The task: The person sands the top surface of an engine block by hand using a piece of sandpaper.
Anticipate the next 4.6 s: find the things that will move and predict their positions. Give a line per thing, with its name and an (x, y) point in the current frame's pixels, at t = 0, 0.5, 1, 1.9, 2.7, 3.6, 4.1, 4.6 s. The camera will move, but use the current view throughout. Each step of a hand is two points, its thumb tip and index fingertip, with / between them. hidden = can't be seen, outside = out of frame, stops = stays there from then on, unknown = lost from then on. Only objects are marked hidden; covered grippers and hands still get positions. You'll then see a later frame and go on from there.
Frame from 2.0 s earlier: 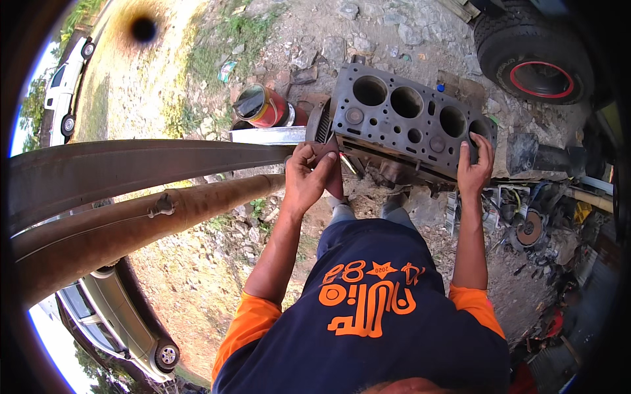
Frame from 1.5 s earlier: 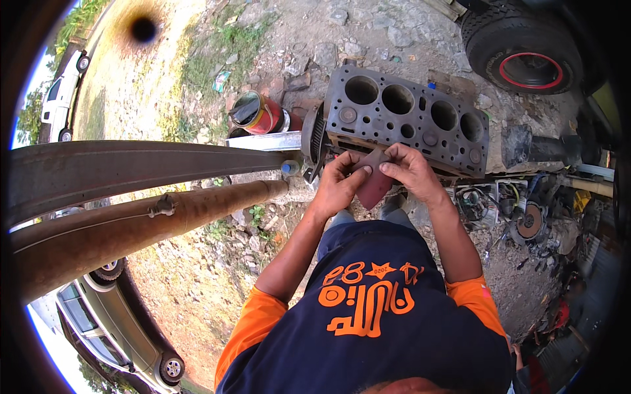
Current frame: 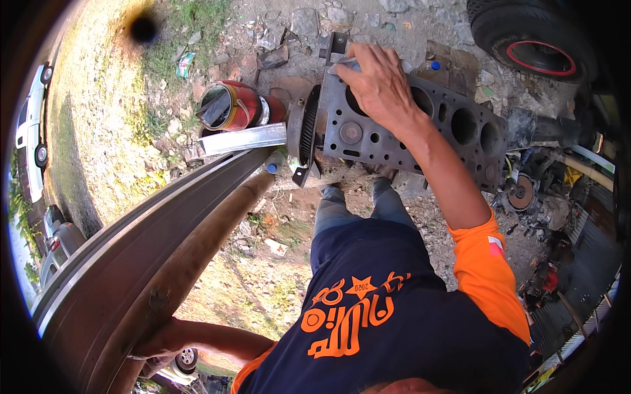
piece of sandpaper: (347, 67) (345, 75) (345, 85) (347, 83) (345, 75) (344, 77) (350, 59) (346, 75)
left hand: (121, 344)/(126, 356) (122, 351)/(124, 361) (120, 352)/(122, 362) (119, 350)/(118, 366) (121, 352)/(125, 367) (122, 354)/(123, 361) stops
right hand: (354, 79)/(340, 70) (357, 85)/(338, 82) (352, 90)/(336, 90) (349, 93)/(334, 95) (354, 73)/(336, 74) (348, 87)/(332, 85) (355, 67)/(334, 66) (350, 83)/(331, 84)

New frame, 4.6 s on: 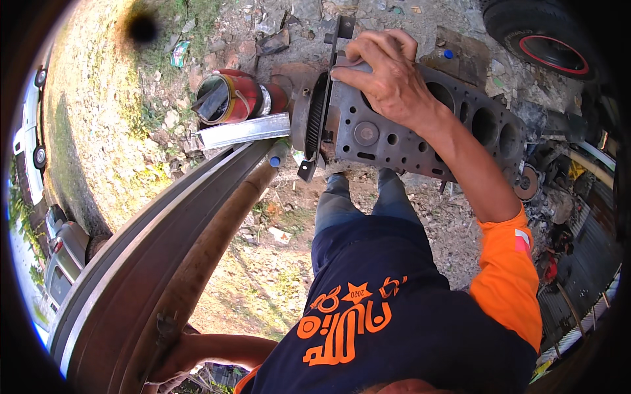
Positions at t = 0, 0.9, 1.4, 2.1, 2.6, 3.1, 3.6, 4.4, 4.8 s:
piece of sandpaper: (357, 66) (360, 46) (356, 54) (366, 53) (365, 55) (365, 64) (364, 63) (359, 89) (366, 65)
right hand: (361, 75)/(340, 76) (364, 56)/(347, 58) (356, 65)/(341, 70) (365, 63)/(348, 66) (366, 63)/(349, 64) (364, 74)/(349, 73) (363, 77)/(352, 75) (359, 94)/(344, 94) (365, 80)/(349, 80)

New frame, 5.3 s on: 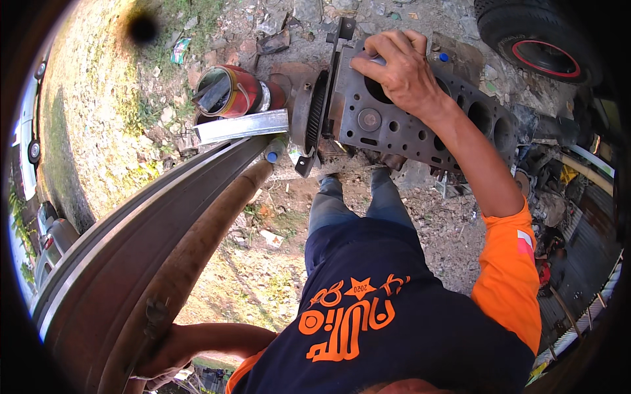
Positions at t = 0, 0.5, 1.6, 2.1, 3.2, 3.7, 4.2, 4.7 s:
piece of sandpaper: (376, 59) (370, 78) (380, 74) (374, 87) (372, 59) (378, 63) (377, 59) (379, 51)
left hand: (122, 330)/(122, 360) (121, 341)/(124, 366) (121, 351)/(124, 365) (124, 360)/(128, 367) stops
right hand: (374, 72)/(360, 72) (372, 84)/(355, 81) (372, 100)/(358, 99) (377, 89)/(361, 87) (371, 74)/(353, 71) (379, 71)/(363, 67) (380, 68)/(364, 65) (379, 65)/(364, 61)

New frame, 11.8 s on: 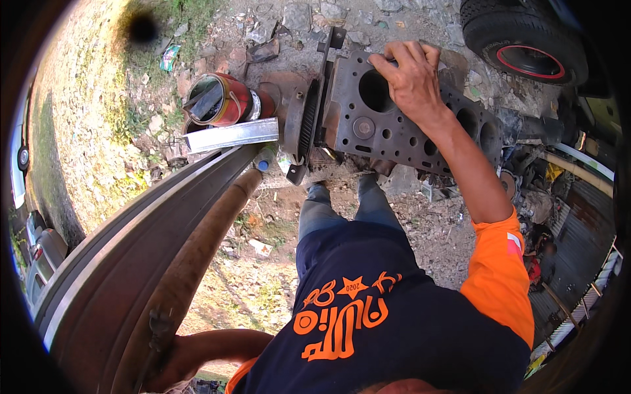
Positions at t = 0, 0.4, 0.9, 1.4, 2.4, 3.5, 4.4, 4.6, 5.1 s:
piece of sandpaper: (390, 61) (386, 70) (390, 65) (385, 66) (391, 65) (371, 87) (378, 73) (369, 85) (374, 67)
left hand: (124, 376)/(128, 382) (125, 377)/(128, 380) (123, 374)/(128, 380) (124, 374)/(129, 381) (121, 371)/(125, 382) (122, 370)/(116, 378) stops
right hand: (389, 70)/(374, 62) (384, 79)/(369, 70) (388, 71)/(374, 63) (385, 72)/(370, 65) (385, 74)/(371, 70) (370, 93)/(357, 88) (373, 83)/(362, 76) (367, 92)/(354, 83) (373, 76)/(362, 66)

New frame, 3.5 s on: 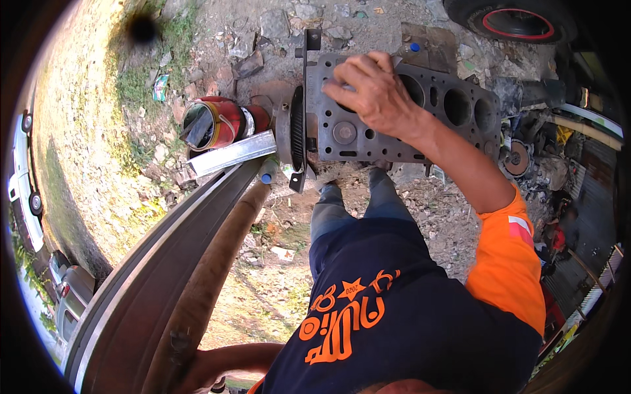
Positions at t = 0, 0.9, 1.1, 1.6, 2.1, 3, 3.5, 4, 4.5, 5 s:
piece of sandpaper: (345, 87) (350, 71) (343, 85) (345, 66) (343, 70) (332, 62) (339, 79) (344, 69) (338, 61) (330, 73)
left hand: (153, 385)/(149, 393) (151, 383)/(145, 389) (152, 384)/(146, 389) (153, 385)/(147, 389) (151, 382)/(147, 388) (154, 388)/(151, 390) (153, 388)/outside (153, 388)/outside stops
right hand: (345, 93)/(332, 91) (347, 82)/(334, 77) (343, 92)/(328, 86) (346, 75)/(332, 67) (344, 78)/(329, 70) (344, 77)/(329, 69) (343, 89)/(328, 83) (345, 79)/(331, 71) (341, 75)/(328, 71) (335, 82)/(320, 78)

